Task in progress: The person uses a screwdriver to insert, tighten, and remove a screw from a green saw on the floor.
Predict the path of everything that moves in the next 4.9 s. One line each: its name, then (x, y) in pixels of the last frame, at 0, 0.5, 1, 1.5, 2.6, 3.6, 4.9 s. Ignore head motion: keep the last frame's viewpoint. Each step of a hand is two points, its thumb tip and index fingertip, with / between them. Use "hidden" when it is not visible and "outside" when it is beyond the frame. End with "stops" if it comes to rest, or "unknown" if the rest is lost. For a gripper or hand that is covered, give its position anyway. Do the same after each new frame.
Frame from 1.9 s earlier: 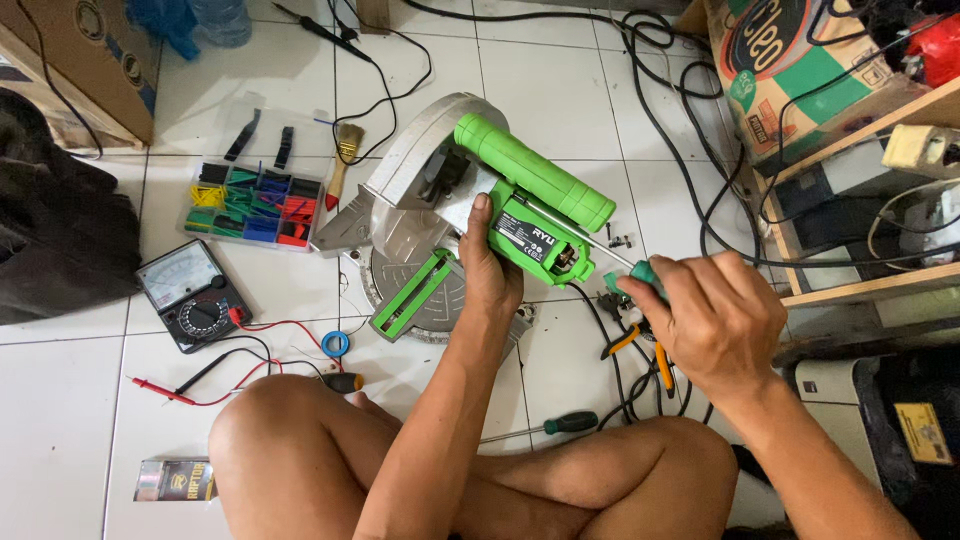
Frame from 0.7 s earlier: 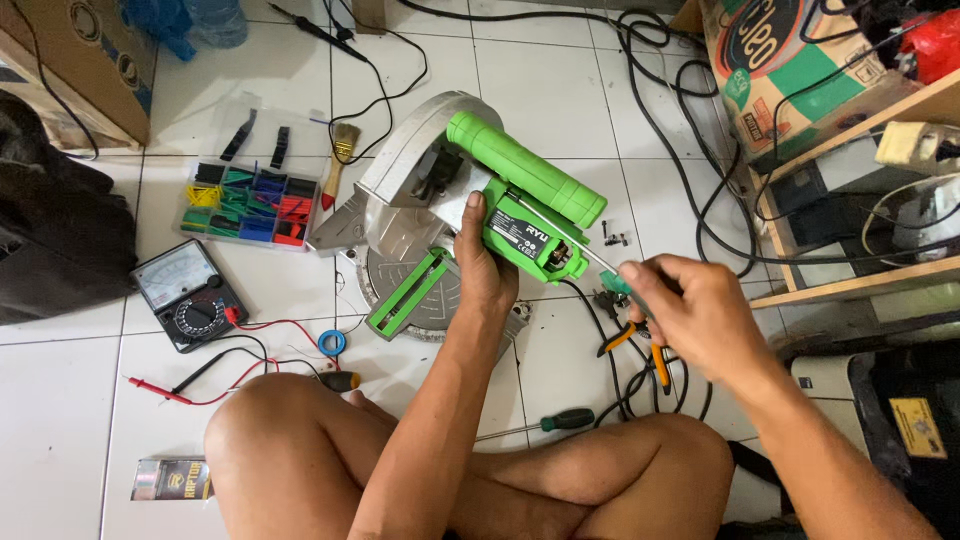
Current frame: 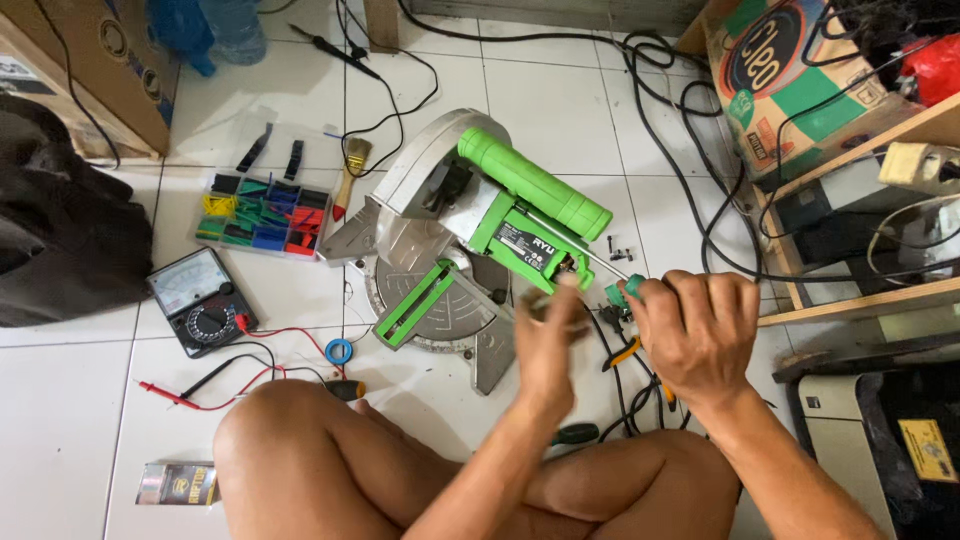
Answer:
long screwdriver with green and black handle: (629, 279) (628, 284) (635, 281) (629, 287) (631, 284) (638, 291) (487, 371)
left hand: (575, 273)/(546, 291) (655, 268)/(644, 276) (637, 282)/(628, 245) (662, 316)/(648, 268) (653, 320)/(646, 269) (657, 308)/(655, 283) (500, 380)/(504, 367)
right hand: (625, 287)/(644, 288) (642, 283)/(631, 287) (695, 312)/(685, 305) (731, 323)/(710, 313) (702, 329)/(700, 308) (681, 342)/(683, 337) (527, 215)/(535, 213)

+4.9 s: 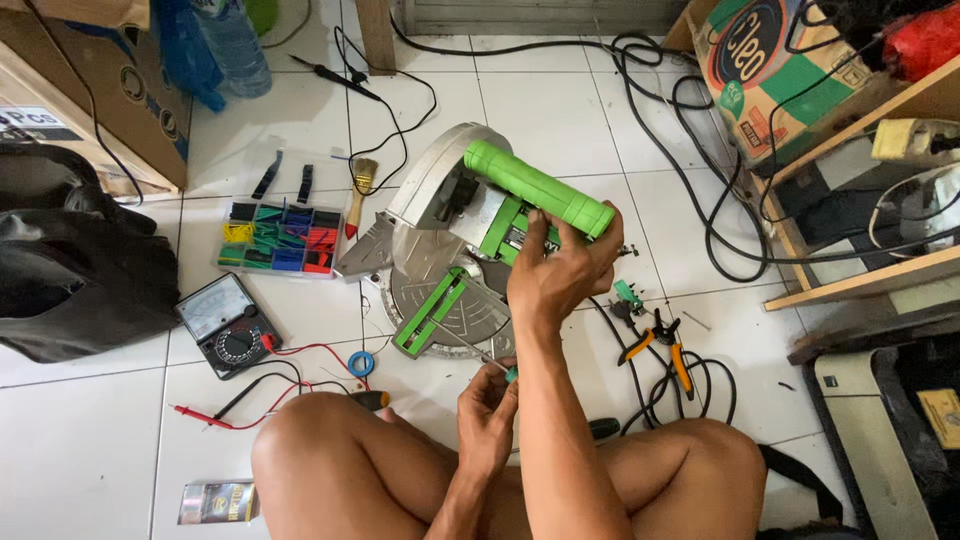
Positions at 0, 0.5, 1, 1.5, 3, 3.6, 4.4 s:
long screwdriver with green and black handle: (506, 370) (503, 369) (506, 373) (507, 374) (641, 275) stops
left hand: (519, 378)/(522, 366) (516, 377)/(517, 366) (520, 379)/(517, 370) (521, 378)/(519, 368) (526, 217)/(531, 215) stops
right hand: (533, 217)/(540, 215) (543, 250)/(541, 257) (528, 231)/(514, 230) (526, 224)/(516, 232) (654, 288)/(659, 278) (651, 296)/(666, 268) (639, 295)/(663, 270)

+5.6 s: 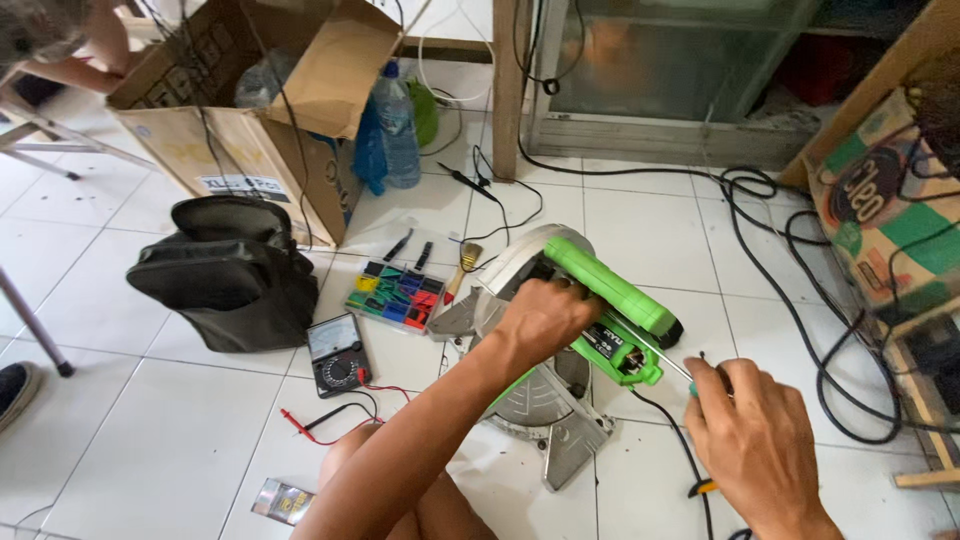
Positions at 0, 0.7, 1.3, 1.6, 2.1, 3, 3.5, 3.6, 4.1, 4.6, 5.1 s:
long screwdriver with green and black handle: (690, 376) (675, 361) (674, 360) (684, 374) (684, 367) (683, 374) (697, 374) (696, 374) (663, 485) outside (647, 539)
left hand: (576, 308)/(578, 315) (571, 308)/(576, 314) (575, 306)/(575, 317) (576, 315)/(578, 322) (575, 310)/(572, 317) (580, 303)/(572, 308) (573, 300)/(555, 302) (579, 301)/(563, 296) (598, 321)/(594, 310) (567, 298)/(577, 310) (588, 292)/(586, 306)
right hand: (704, 392)/(691, 360) (692, 395)/(683, 355) (689, 390)/(683, 356) (691, 385)/(694, 390) (686, 367)/(689, 356) (664, 363)/(663, 359) (679, 350)/(674, 360) (672, 345)/(674, 356) (662, 492)/(670, 504) outside outside

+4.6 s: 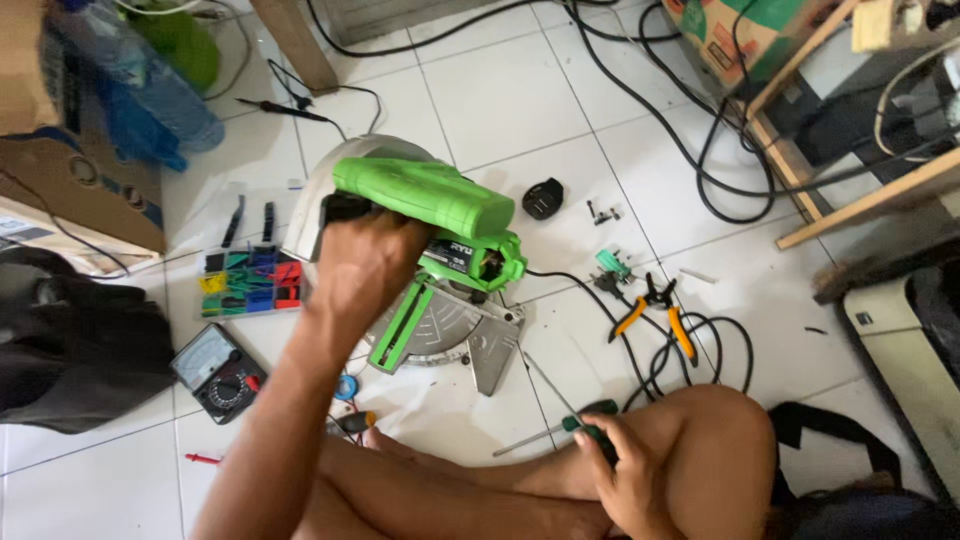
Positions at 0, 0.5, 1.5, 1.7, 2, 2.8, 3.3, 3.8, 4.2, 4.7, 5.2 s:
long screwdriver with green and black handle: (576, 417) (574, 417) (542, 273) (541, 269) (545, 263) stops
left hand: (400, 227)/(419, 235) (417, 212)/(421, 229) (418, 227)/(407, 240) (420, 226)/(408, 238) (418, 223)/(412, 233) (424, 226)/(413, 236) (426, 226)/(412, 235) (426, 227)/(414, 235) (426, 224)/(411, 233) (427, 250)/(405, 222) (436, 257)/(431, 223)
right hand: (582, 436)/(584, 421) (580, 437)/(580, 421) (560, 288)/(559, 271) (560, 282)/(552, 268) (566, 266)/(573, 266) (542, 273)/(576, 262) (541, 283)/(573, 251) (546, 266)/(580, 271) (546, 270)/(578, 263) (551, 268)/(571, 263) (543, 265)/(554, 252)

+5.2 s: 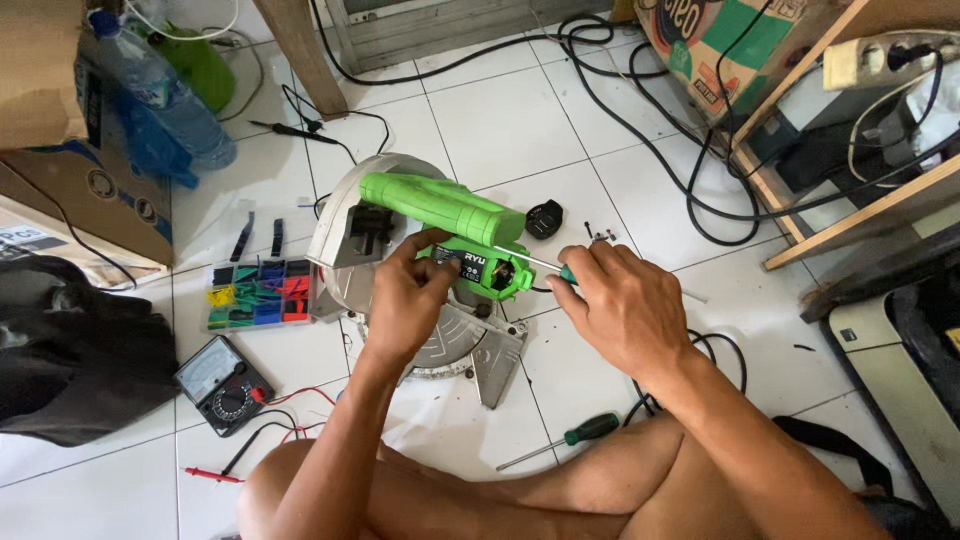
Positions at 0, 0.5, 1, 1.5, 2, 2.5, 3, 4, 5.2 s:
long screwdriver with green and black handle: (559, 270) (562, 271) (564, 274) (563, 271) (561, 271) (564, 270) (599, 275) (641, 342) (623, 241)
long dark screw: hidden hidden hidden hidden hidden hidden hidden (478, 314) (547, 432)
left hand: (452, 268)/(447, 236) (488, 276)/(446, 240) (484, 275)/(448, 240) (484, 273)/(449, 238) (485, 277)/(451, 240) (485, 278)/(453, 241) (512, 290)/(476, 248) (472, 328)/(469, 324) (544, 437)/(540, 428)
right hand: (555, 275)/(567, 262) (555, 281)/(566, 265) (556, 282)/(567, 266) (554, 280)/(566, 264) (548, 278)/(568, 256) (566, 282)/(583, 261) (593, 283)/(614, 264) (641, 356)/(658, 336) (613, 250)/(615, 245)

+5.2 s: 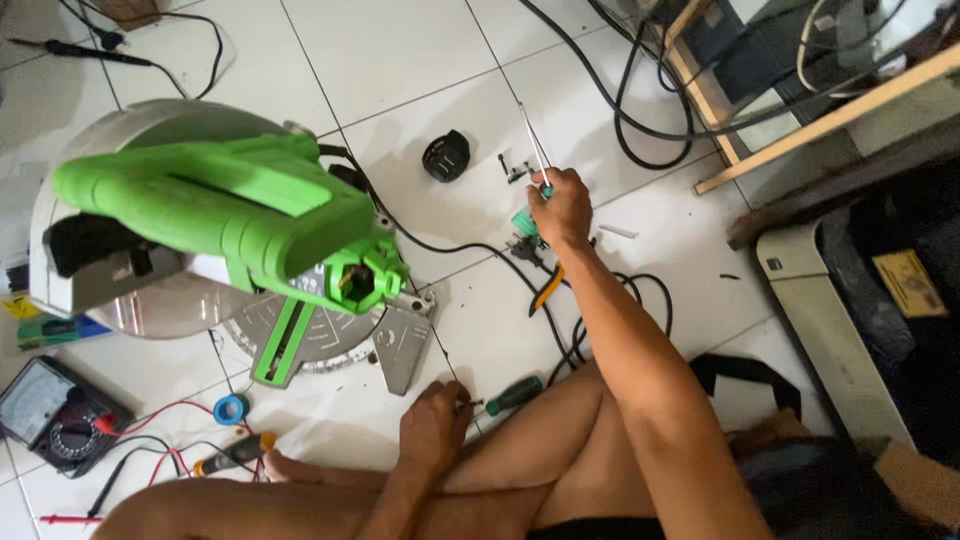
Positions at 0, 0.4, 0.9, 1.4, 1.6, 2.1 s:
long screwdriver with green and black handle: (543, 175) (502, 146) (513, 170) (534, 219) (501, 373) (471, 421)
small metal screw: hidden hidden hidden (488, 221) (436, 368) (380, 415)
left hand: (467, 410)/(463, 400) (477, 410)/(467, 399) (477, 411)/(467, 402) (465, 385)/(458, 372) (437, 391)/(448, 371) (382, 419)/(393, 429)
right hand: (533, 188)/(535, 182) (493, 159)/(499, 143) (503, 176)/(506, 177) (499, 222)/(498, 209) (451, 378)/(452, 368) (462, 450)/(468, 392)

